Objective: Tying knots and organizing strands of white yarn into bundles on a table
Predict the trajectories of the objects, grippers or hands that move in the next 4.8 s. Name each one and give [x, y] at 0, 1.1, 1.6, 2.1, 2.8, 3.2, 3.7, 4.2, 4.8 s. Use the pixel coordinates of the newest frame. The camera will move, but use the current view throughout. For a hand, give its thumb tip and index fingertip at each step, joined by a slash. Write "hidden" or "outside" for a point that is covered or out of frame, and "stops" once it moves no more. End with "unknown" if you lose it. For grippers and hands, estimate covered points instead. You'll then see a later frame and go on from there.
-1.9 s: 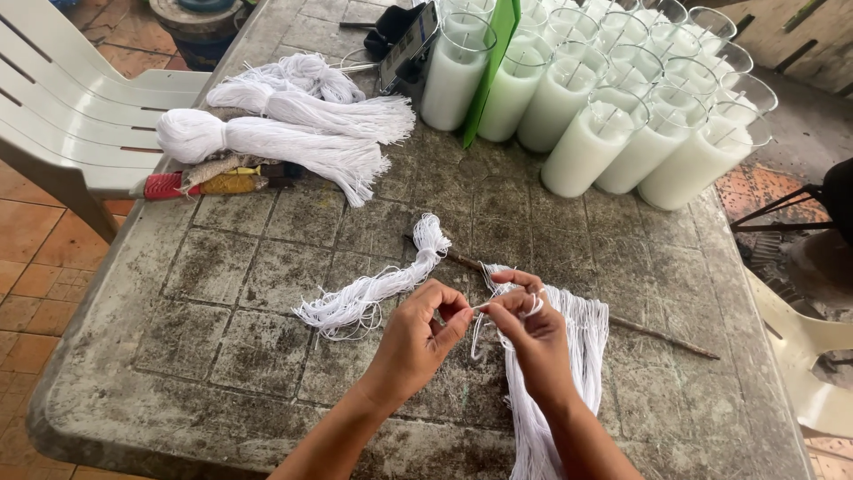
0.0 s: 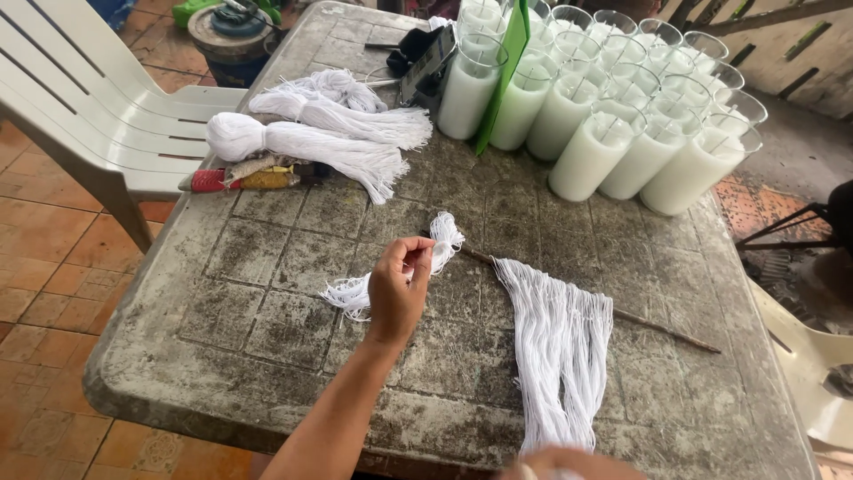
small tangled bundle of white yarn: [416, 264] [459, 269] [435, 269] [398, 247] stops
bunch of white yarn strands: [546, 472] [526, 277] [562, 311] [516, 288] [608, 327] [535, 282] [560, 275] [543, 284] [632, 257]
left hand: [430, 249]/[431, 248] [463, 273]/[465, 287] [436, 263]/[434, 272] [481, 264]/[493, 250] [380, 229]/[386, 239] [507, 293]/[505, 268] [501, 299]/[505, 317] [500, 312]/[507, 327] [432, 293]/[426, 307]
right hand: outside [496, 271]/[494, 252] [590, 300]/[594, 318] [486, 292]/[486, 284] [714, 322]/[714, 313] [494, 285]/[495, 278] [525, 276]/[530, 266] [500, 289]/[508, 278] [609, 240]/[610, 238]

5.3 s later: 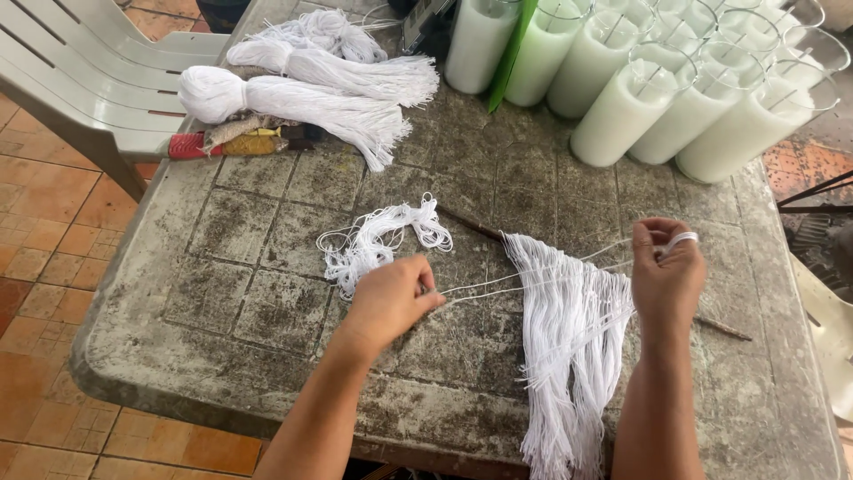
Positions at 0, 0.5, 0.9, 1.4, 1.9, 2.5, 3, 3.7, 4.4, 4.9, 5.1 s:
bunch of white yarn strands: [666, 245] [471, 300] [467, 295] [497, 284] [623, 231] [527, 269] [529, 261] [492, 302] [510, 306] [497, 308] [497, 308]
left hand: [437, 301]/[430, 297] [442, 315]/[431, 315] [436, 327]/[427, 323] [475, 271]/[481, 244] [409, 234]/[412, 239] [473, 269]/[475, 271] [485, 289]/[492, 296] [462, 289]/[468, 282] [513, 306]/[493, 302] [488, 284]/[487, 281] [498, 291]/[498, 277]
right hand: [636, 229]/[639, 233] [454, 329]/[457, 311] [456, 321]/[455, 306] [472, 304]/[474, 294] [625, 228]/[632, 226] [502, 289]/[495, 255] [488, 258]/[492, 246] [488, 300]/[493, 287] [508, 282]/[511, 280] [502, 289]/[499, 288] [508, 282]/[500, 282]

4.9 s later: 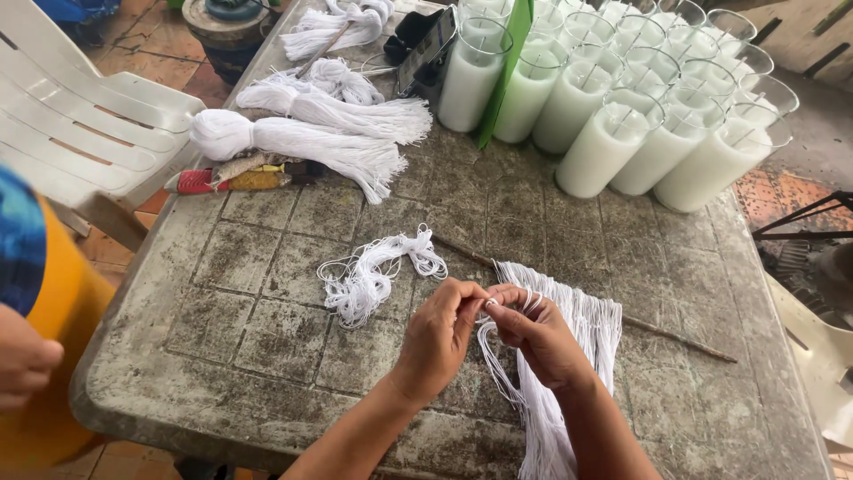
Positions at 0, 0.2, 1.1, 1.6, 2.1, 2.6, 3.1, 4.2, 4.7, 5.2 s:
bunch of white yarn strands: [489, 327] [489, 326] [490, 328] [491, 327] [494, 327] [491, 323] [500, 319] [505, 327] stops
left hand: [481, 303]/[479, 300] [489, 309]/[489, 297] [483, 305]/[478, 305] [461, 297]/[462, 296] [471, 309]/[470, 308] [463, 299]/[456, 291] [502, 319]/[490, 306] [509, 326]/[503, 320] [373, 229]/[367, 226] [374, 250]/[355, 252]
right hand: [493, 309]/[491, 308] [499, 303]/[492, 302] [493, 293]/[482, 311] [493, 299]/[486, 311] [481, 312]/[476, 304] [483, 319]/[478, 322] [530, 291]/[500, 285] [522, 290]/[484, 281] [549, 280]/[531, 299] [539, 283]/[523, 302]

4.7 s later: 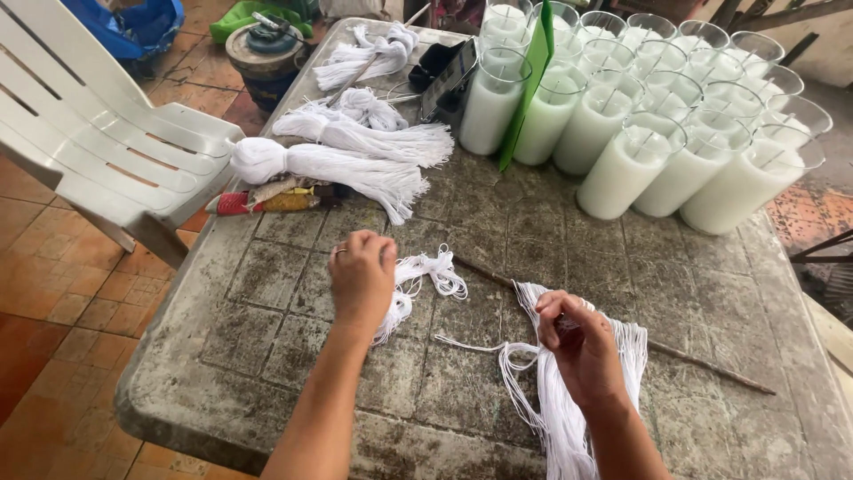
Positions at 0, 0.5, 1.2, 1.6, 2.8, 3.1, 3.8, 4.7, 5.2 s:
small tangled bundle of white yarn: [408, 277] [397, 283] [387, 291] [430, 288] [461, 319] [407, 281] [407, 291] stops
bunch of white yarn strands: [522, 355] [518, 354] [512, 357] [514, 359] [522, 357] [624, 430] [665, 282] [516, 302] [537, 296]
left hand: [394, 248]/[388, 245] [394, 269]/[376, 271] [455, 302]/[453, 302] [447, 290]/[422, 264] [462, 316]/[468, 315] [400, 264]/[399, 261] [483, 332]/[507, 321] [480, 326]/[473, 322] [466, 331]/[458, 331]
right hand: [567, 302]/[548, 321] [557, 305]/[540, 324] [500, 329]/[490, 318] [500, 323]/[490, 321] [514, 319]/[513, 319] [699, 382]/[709, 403] [606, 261]/[614, 260] [489, 325]/[497, 317] [514, 310]/[524, 311]

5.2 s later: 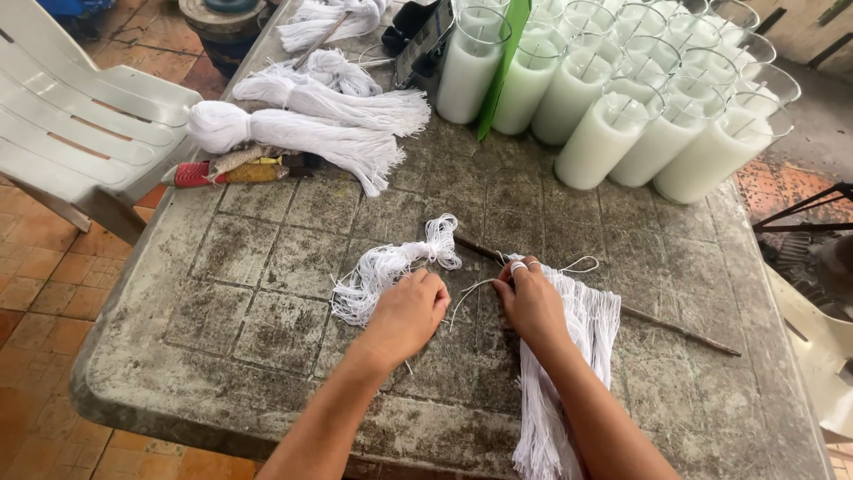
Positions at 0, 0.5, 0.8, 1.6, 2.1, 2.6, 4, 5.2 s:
bunch of white yarn strands: [516, 269] [515, 268] [516, 267] [500, 292] [545, 276] [531, 283] [552, 274] [535, 274]
left hand: [445, 305]/[438, 305] [454, 296]/[447, 296] [444, 323]/[435, 324] [460, 288]/[461, 291] [513, 294]/[512, 269] [505, 268]/[504, 278] [518, 316]/[515, 321] [504, 281]/[498, 280]
right hand: [494, 284]/[504, 284] [494, 282]/[503, 283] [495, 282]/[505, 283] [468, 313]/[470, 309] [514, 290]/[515, 290] [490, 296]/[494, 298] [524, 273]/[521, 263] [515, 280]/[514, 280]

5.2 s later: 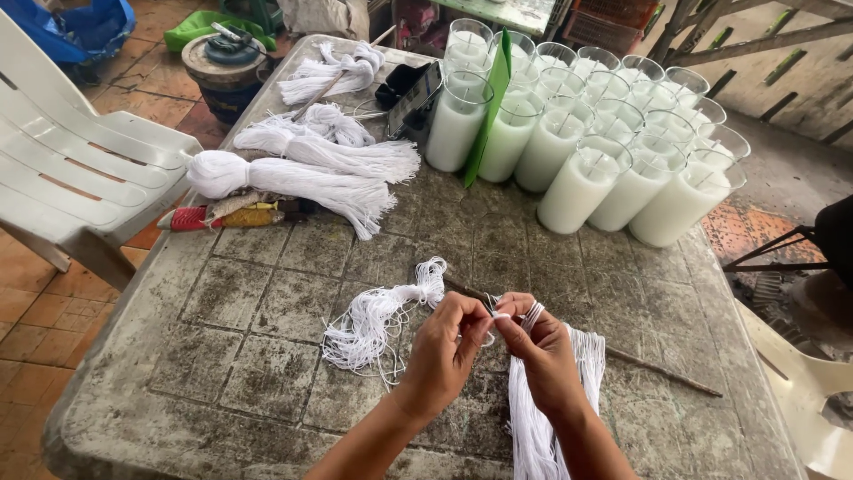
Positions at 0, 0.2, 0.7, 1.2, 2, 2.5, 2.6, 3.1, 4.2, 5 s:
small tangled bundle of white yarn: [376, 312] [376, 312] [376, 312] [376, 312] [376, 312] [376, 312] [376, 312] [376, 312] [376, 312] [435, 326]
bunch of white yarn strands: [520, 316] [513, 324] [515, 318] [494, 318] [517, 318] [504, 324] [503, 322] [525, 324] [539, 307] [525, 326]
left hand: [490, 323]/[485, 322] [485, 319]/[482, 319] [488, 321]/[483, 320] [484, 318]/[482, 311] [477, 323]/[475, 328] [470, 318]/[463, 315] [480, 317]/[473, 310] [509, 338]/[488, 331] [447, 303]/[458, 328] [435, 302]/[440, 294]
right hand: [501, 322]/[500, 321] [493, 329]/[492, 330] [495, 326]/[496, 328] [502, 312]/[498, 326] [503, 315]/[480, 313] [484, 334]/[488, 343] [491, 332]/[494, 346] [543, 299]/[505, 284] [640, 289]/[625, 291] [508, 319]/[498, 313]

